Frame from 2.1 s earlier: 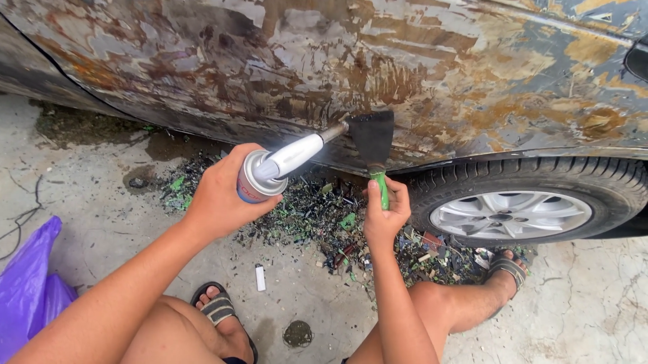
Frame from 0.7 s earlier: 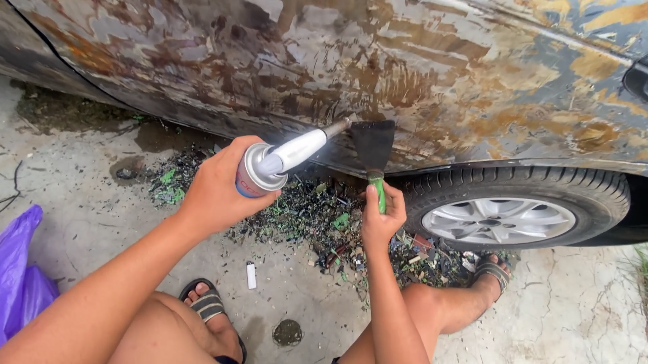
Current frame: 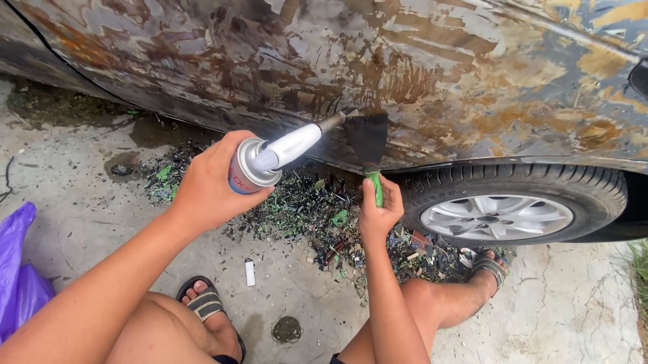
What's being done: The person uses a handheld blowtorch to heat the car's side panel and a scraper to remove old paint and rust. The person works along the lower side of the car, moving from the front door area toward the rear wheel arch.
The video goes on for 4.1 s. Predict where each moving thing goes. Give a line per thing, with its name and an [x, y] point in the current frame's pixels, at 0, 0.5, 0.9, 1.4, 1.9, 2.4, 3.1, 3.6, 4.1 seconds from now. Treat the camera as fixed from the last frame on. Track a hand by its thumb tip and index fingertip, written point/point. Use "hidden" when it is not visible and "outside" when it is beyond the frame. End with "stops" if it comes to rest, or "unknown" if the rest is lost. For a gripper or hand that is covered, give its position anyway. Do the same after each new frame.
gas canister blowtorch with white head: [268, 158] [268, 157] [264, 157] [276, 162] [293, 161] [329, 143] [334, 152] [349, 140] [359, 150]
green-handled paint scraper: [371, 162] [366, 161] [376, 158] [384, 167] [447, 168] [488, 169] [486, 151] [496, 159] [482, 158]
left hand: [268, 190]/[259, 141] [266, 189]/[257, 140] [264, 190]/[254, 140] [273, 190]/[268, 145] [285, 194]/[283, 143] [323, 178]/[319, 125] [326, 187]/[326, 135] [336, 181]/[340, 123] [355, 189]/[349, 135]
right hand: [368, 182]/[376, 177] [363, 180]/[370, 176] [371, 178]/[377, 173] [380, 186]/[385, 182] [443, 194]/[456, 186] [497, 197]/[518, 180] [503, 176]/[520, 161] [510, 182]/[529, 168] [490, 184]/[507, 172]

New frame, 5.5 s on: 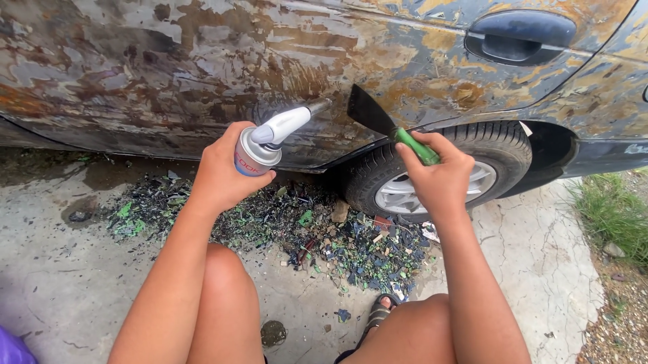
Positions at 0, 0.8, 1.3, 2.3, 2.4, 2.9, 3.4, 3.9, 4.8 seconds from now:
green-handled paint scraper: [389, 127] [392, 110] [396, 112] [394, 113] [387, 116] [379, 116] [395, 108] [388, 111] [395, 117]
right hand: [400, 147]/[411, 135] [413, 127]/[421, 109] [416, 129]/[423, 109] [414, 131]/[422, 113] [405, 131]/[411, 113] [398, 133]/[405, 116] [411, 121]/[423, 108] [404, 127]/[413, 111] [410, 138]/[419, 121]

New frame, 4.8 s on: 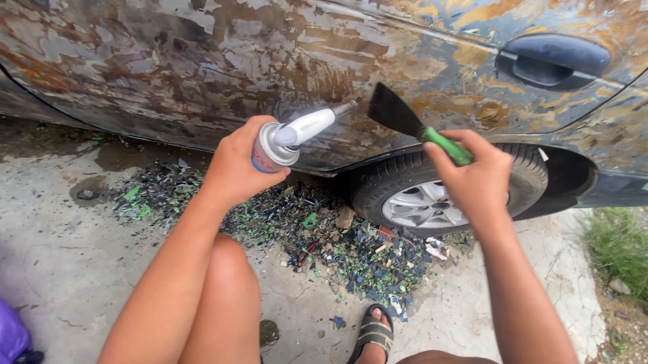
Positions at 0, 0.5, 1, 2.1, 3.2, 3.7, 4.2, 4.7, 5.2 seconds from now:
green-handled paint scraper: [415, 127] [401, 139] [392, 145] [385, 151] [393, 149] [387, 142] [390, 133] [405, 131] [412, 122]
right hand: [428, 149]/[439, 134] [409, 160]/[417, 154] [399, 164]/[407, 156] [383, 173]/[386, 176] [392, 171]/[392, 178] [386, 163]/[386, 169] [393, 156]/[392, 162] [413, 154]/[419, 158] [421, 148]/[422, 153]

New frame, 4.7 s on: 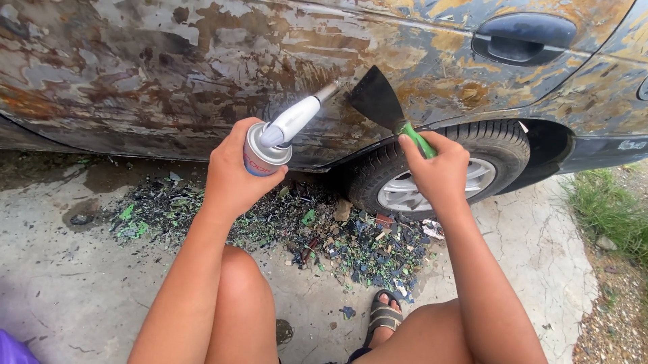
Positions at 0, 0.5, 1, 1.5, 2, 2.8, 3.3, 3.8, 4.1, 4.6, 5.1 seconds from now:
green-handled paint scraper: [395, 119] [400, 110] [398, 109] [400, 110] [402, 112] [400, 108] [404, 108] [416, 106] [424, 97] [413, 93] [407, 93]
right hand: [405, 141]/[410, 144] [411, 134]/[413, 139] [404, 133]/[407, 137] [405, 133]/[409, 138] [407, 133]/[411, 136] [408, 130]/[412, 133] [410, 130]/[413, 133] [422, 128]/[434, 119] [441, 109]/[452, 90] [434, 101]/[443, 83] [428, 102]/[437, 85]

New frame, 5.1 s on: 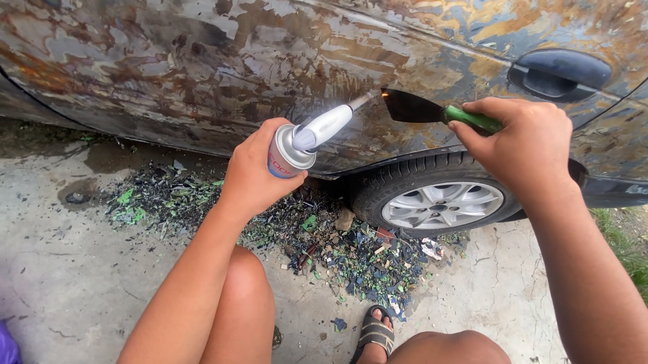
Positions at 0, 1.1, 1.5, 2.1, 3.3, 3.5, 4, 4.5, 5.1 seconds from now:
gas canister blowtorch with white head: [302, 142] [297, 139] [295, 138] [290, 136] [348, 166] [343, 162] [351, 164] [356, 168] [346, 164]
green-handled paint scraper: [436, 112] [445, 117] [413, 124] [389, 119] [457, 137] [451, 138] [458, 139] stops
left hand: [301, 175]/[291, 132] [297, 174]/[286, 132] [298, 173]/[284, 125] [297, 170]/[280, 122] [362, 191]/[335, 154] [358, 187]/[330, 152] [364, 187]/[340, 151] [367, 190]/[345, 154] [358, 190]/[336, 155]
right hand: [457, 125]/[469, 108] [464, 130]/[473, 117] [432, 141]/[440, 123] [406, 136]/[415, 121] [464, 157]/[477, 148] [458, 159]/[469, 146] [465, 161]/[473, 158] [475, 157]/[482, 157] [474, 153]/[481, 148]

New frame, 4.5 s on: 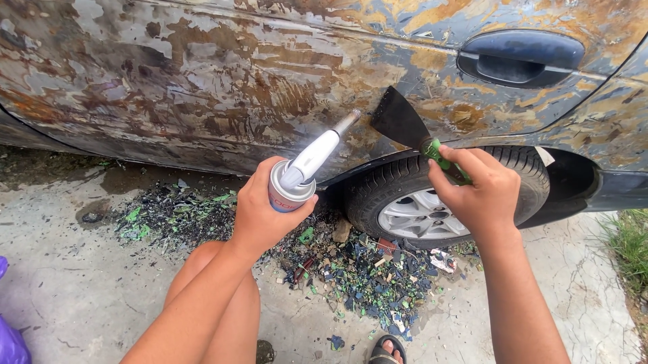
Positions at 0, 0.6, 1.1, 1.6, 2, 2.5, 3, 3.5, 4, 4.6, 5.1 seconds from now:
gas canister blowtorch with white head: [300, 175] [291, 172] [294, 176] [292, 175] [299, 173] [294, 173] [294, 171] [296, 174] [292, 171] [281, 169] [281, 166]
green-handled paint scraper: [421, 139] [417, 138] [403, 131] [422, 129] [421, 134] [423, 131] [421, 131] [410, 131] [411, 126] [389, 133] [398, 132]
left hand: [314, 198]/[287, 161] [306, 197]/[278, 163] [307, 199]/[281, 164] [304, 199]/[280, 164] [313, 197]/[286, 163] [309, 196]/[281, 164] [309, 195]/[281, 162] [313, 198]/[283, 160] [307, 196]/[279, 163] [296, 194]/[267, 160] [296, 191]/[267, 158]
right hand: [436, 158]/[441, 157] [434, 154]/[438, 147] [417, 150]/[422, 144] [438, 146]/[444, 143] [435, 150]/[442, 149] [435, 149]/[441, 141] [436, 148]/[445, 145] [421, 152]/[427, 146] [424, 146]/[431, 138] [404, 149]/[408, 144] [412, 150]/[417, 143]

